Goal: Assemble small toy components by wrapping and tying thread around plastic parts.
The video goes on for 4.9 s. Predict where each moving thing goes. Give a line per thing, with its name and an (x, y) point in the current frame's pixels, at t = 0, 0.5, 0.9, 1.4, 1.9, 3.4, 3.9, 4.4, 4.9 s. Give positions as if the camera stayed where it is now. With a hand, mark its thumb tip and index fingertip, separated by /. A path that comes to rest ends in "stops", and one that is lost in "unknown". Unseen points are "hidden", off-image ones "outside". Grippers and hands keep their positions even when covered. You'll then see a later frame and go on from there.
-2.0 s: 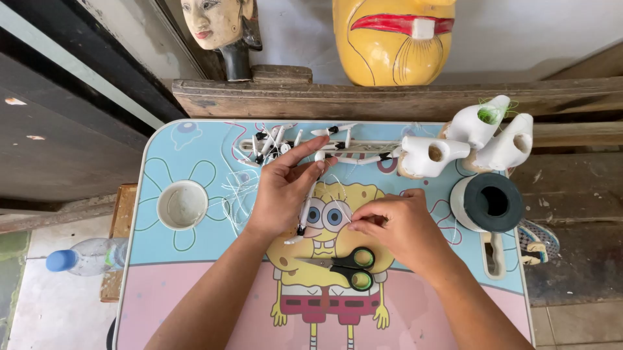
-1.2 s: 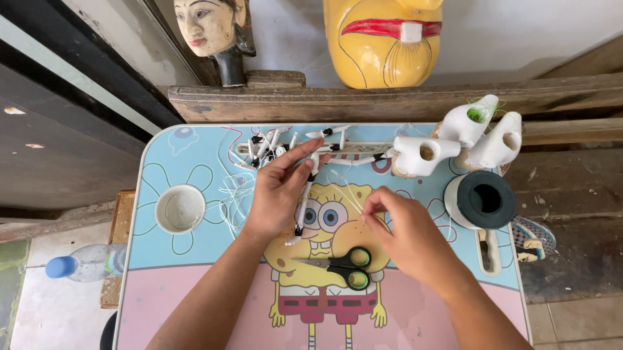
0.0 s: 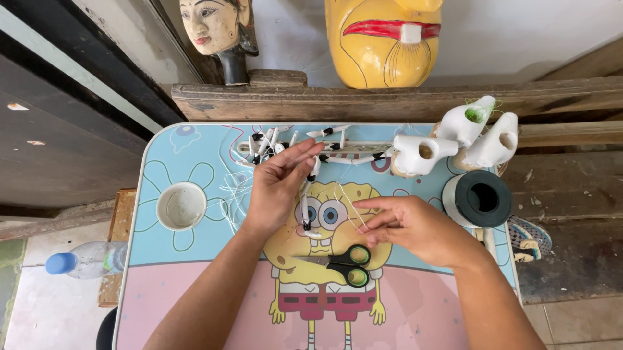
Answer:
white jointed puppet arm with black bands: (305, 203) (307, 205) (308, 207) (303, 209) (300, 217) (299, 224) (298, 222) (298, 221) (301, 214)
left hand: (312, 164)/(314, 141) (320, 170)/(310, 139) (326, 177)/(310, 138) (319, 170)/(311, 142) (325, 184)/(317, 159) (326, 199)/(306, 171) (313, 196)/(304, 171) (304, 201)/(308, 177) (304, 198)/(308, 175)
right hand: (366, 239)/(353, 206) (373, 229)/(356, 203) (377, 218)/(372, 217) (379, 215)/(364, 223) (377, 209)/(368, 211) (362, 201)/(368, 213) (347, 210)/(355, 185) (325, 211)/(331, 183) (331, 203)/(331, 196)

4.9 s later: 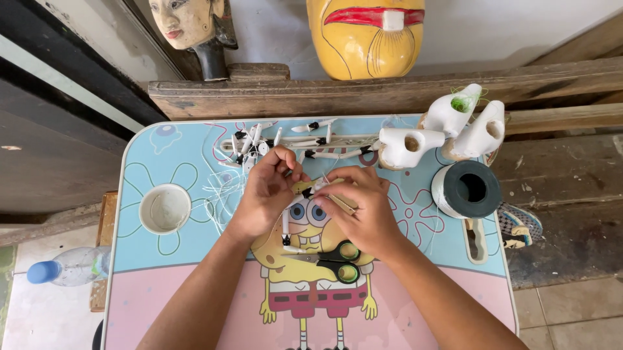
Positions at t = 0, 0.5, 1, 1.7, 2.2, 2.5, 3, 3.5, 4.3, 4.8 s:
white jointed puppet arm with black bands: (287, 212) (287, 213) (294, 208) (315, 221) (320, 222) (324, 222) (334, 223) (318, 225) stops
short white thread: hidden hidden (328, 187) (326, 182) (329, 180) (328, 179) (329, 178) (317, 178) (317, 178) hidden
white wooden puppet torso: (406, 147) (406, 147) (406, 147) (406, 147) (406, 147) (406, 147) (406, 147) (406, 147) (406, 147) (355, 174)
left hand: (289, 195)/(292, 172) (288, 196)/(291, 173) (296, 175)/(303, 154) (315, 188)/(316, 161) (323, 191)/(323, 172) (318, 183)/(316, 168) (312, 182)/(308, 165) (314, 184)/(313, 171) (312, 185)/(312, 172) (323, 183)/(317, 174)
right hand: (317, 200)/(317, 193) (322, 204)/(320, 178) (331, 205)/(333, 187) (337, 193)/(336, 172) (339, 187)/(337, 167) (338, 187)/(337, 168) (345, 186)/(343, 172) (349, 186)/(342, 175) (383, 163)/(403, 143) (348, 193)/(370, 173)

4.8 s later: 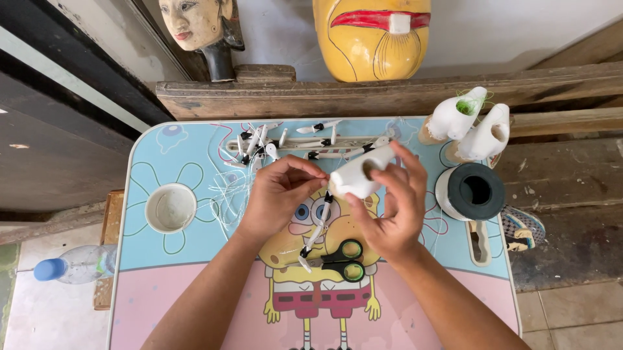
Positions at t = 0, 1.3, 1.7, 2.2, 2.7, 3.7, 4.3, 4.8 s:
white jointed puppet arm with black bands: (320, 226) (327, 240) (334, 234) (335, 234) (340, 226) (337, 224) stops
white wooden puppet torso: (360, 175) (332, 195) (333, 187) (330, 188) (325, 185) (322, 184) (316, 183) (316, 189)
left hand: (327, 183)/(321, 174) (324, 181)/(315, 168) (316, 193)/(320, 171) (323, 210)/(323, 166) (326, 209)/(323, 166) (324, 206)/(320, 164) (311, 195)/(311, 163) (302, 213)/(321, 168)
right hand: (353, 194)/(375, 174) (323, 215)/(352, 175) (326, 209)/(358, 163) (325, 214)/(355, 166) (360, 186)/(354, 168) (347, 185)/(345, 179) (367, 170)/(360, 167) (367, 167)/(362, 166)

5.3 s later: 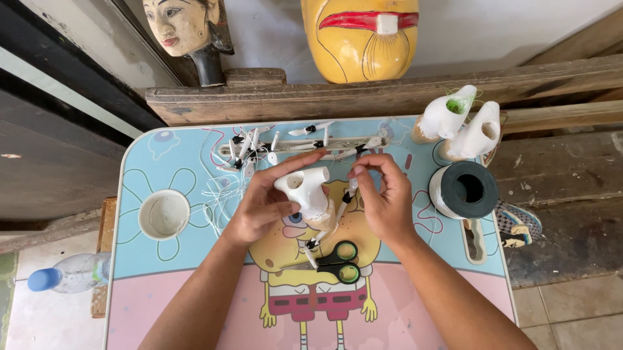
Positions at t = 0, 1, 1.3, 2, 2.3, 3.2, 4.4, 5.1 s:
left hand: (295, 211)/(318, 156) (301, 216)/(326, 168) (304, 215)/(325, 169) (305, 215)/(327, 172) (305, 216)/(327, 171) (303, 211)/(322, 170) (307, 211)/(326, 172) (308, 211)/(326, 172)
right hand: (359, 168)/(354, 167) (345, 170)/(342, 167) (352, 168)/(348, 165) (345, 173)/(344, 170) (344, 172)/(344, 166) (351, 176)/(347, 174) stops

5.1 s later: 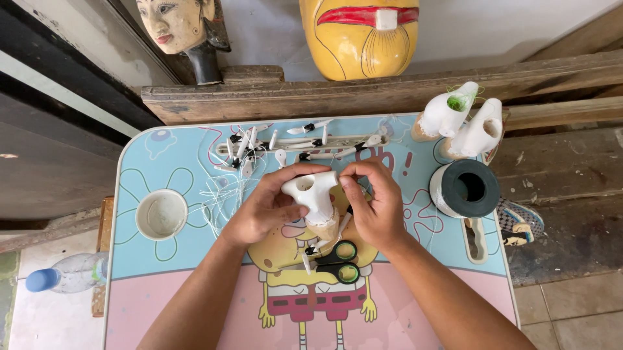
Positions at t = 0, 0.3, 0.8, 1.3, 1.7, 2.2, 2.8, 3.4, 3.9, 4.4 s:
right hand: (345, 175)/(342, 175) (345, 174)/(337, 169) (346, 177)/(340, 172) (350, 174)/(347, 170) (343, 177)/(341, 163) (348, 175)/(344, 171) (349, 174)/(350, 163) (349, 171)/(345, 170) stops

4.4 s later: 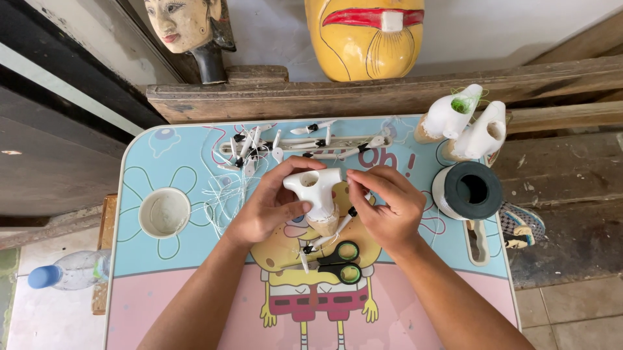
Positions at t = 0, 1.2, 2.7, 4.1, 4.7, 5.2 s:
white jointed puppet arm with black bands: (337, 232) (336, 229) (322, 215) stops
white wooden puppet torso: (316, 194) (315, 193) (316, 188) (312, 189) (300, 181) (295, 183)
left hand: (308, 207)/(320, 170) (306, 206)/(317, 170) (305, 205)/(315, 182) (292, 196)/(294, 192) (275, 185)/(279, 184) (272, 184)/(275, 185)
right hand: (352, 174)/(350, 172) (353, 177)/(351, 172) (343, 192)/(340, 178) (342, 201)/(350, 162) (341, 182)/(341, 175) (343, 193)/(340, 181)

